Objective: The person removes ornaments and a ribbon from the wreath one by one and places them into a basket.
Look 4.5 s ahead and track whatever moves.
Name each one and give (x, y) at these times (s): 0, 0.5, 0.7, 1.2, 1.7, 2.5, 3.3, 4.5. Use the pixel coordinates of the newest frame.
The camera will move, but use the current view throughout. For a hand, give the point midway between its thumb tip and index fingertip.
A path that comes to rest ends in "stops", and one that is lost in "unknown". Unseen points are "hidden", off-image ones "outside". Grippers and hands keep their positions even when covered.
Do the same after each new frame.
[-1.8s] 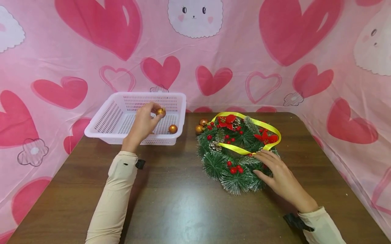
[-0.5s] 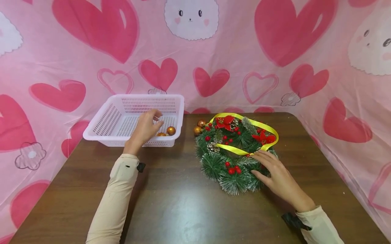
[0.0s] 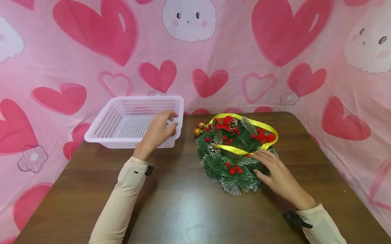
left hand: (177, 120) (198, 133) (202, 136) (201, 133) (199, 135) (198, 137) (200, 135) (204, 133)

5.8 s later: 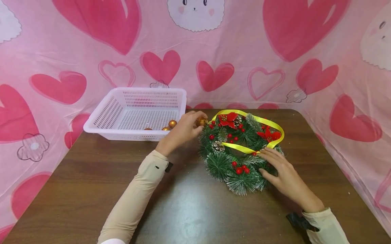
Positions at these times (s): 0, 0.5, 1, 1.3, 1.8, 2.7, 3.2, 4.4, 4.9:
gold ball ornament: (200, 121) (189, 109) (177, 103) (169, 101) (159, 103) (156, 113) (161, 124) stops
left hand: (205, 122) (193, 110) (179, 103) (171, 100) (161, 101) (157, 113) (157, 113) (198, 114) (207, 126)

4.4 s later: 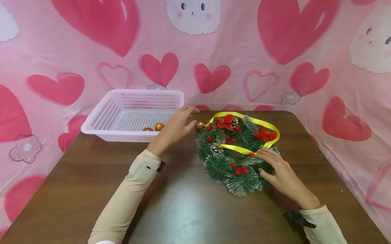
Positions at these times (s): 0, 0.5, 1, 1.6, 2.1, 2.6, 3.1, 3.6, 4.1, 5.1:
left hand: (197, 116) (206, 127) (202, 131) (201, 133) (201, 128) (203, 129) (204, 127) (203, 125) (204, 125) (208, 122)

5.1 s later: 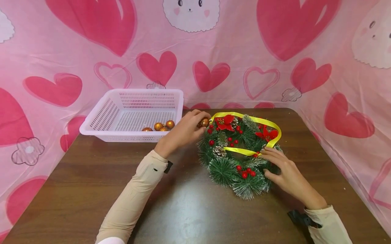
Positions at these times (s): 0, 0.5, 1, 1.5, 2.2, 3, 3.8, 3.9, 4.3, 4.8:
shiny copper ball ornament: (204, 122) (199, 117) (193, 111) (185, 104) (167, 104) (146, 115) (145, 130) stops
left hand: (208, 122) (203, 116) (197, 111) (189, 104) (169, 104) (148, 114) (143, 118) (143, 118) (145, 117) (162, 120)

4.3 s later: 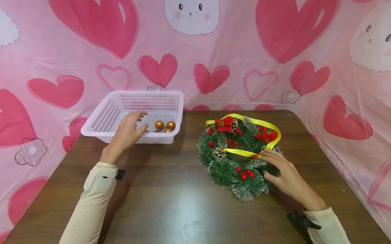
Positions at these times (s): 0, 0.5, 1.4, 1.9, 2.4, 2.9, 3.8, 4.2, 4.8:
yellow satin ribbon: (258, 122) (258, 122) (258, 122) (255, 123) (252, 121) (251, 121) (252, 117) (254, 108) (253, 106)
left hand: (146, 119) (163, 122) (212, 124) (213, 116) (220, 115) (215, 120) (213, 104) (211, 97) (208, 96)
right hand: (261, 166) (263, 164) (278, 140) (270, 139) (266, 135) (264, 135) (283, 122) (289, 116) (293, 113)

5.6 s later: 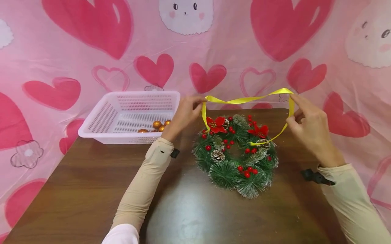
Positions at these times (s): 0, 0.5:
yellow satin ribbon: (250, 99) (243, 89)
left hand: (204, 101) (192, 100)
right hand: (294, 104) (287, 92)

